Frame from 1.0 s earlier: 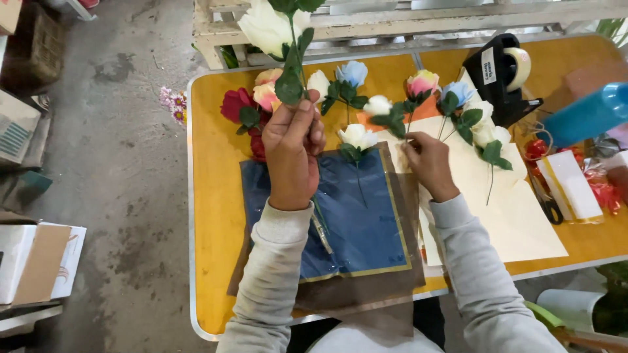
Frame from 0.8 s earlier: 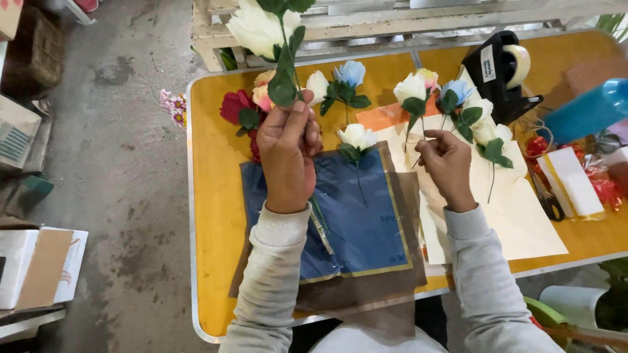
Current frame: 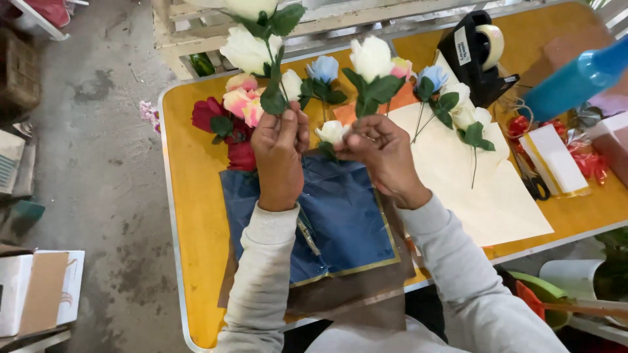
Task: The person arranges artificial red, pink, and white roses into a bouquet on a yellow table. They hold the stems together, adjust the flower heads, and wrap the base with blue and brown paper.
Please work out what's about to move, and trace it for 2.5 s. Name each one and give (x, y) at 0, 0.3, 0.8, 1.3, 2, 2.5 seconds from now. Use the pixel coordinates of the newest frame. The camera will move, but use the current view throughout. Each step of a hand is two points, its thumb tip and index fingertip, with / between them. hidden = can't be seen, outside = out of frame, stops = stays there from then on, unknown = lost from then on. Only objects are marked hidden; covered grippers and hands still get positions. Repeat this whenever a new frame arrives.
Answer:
bunch of white artificial roses: (263, 51) (280, 40) (317, 52) (317, 58) stops
single white artificial rose: (372, 76) (382, 46) (378, 42) (389, 61) (382, 76) (405, 71)
left hand: (291, 112)/(298, 103) (316, 114)/(320, 110) (337, 120)/(340, 128) (333, 117)/(344, 132) (334, 120)/(342, 137) (339, 120)/(344, 135)
right hand: (351, 139)/(355, 126) (337, 112)/(344, 99) (350, 101)/(350, 90) (342, 105)/(349, 98) (341, 106)/(348, 99) (358, 102)/(356, 103)

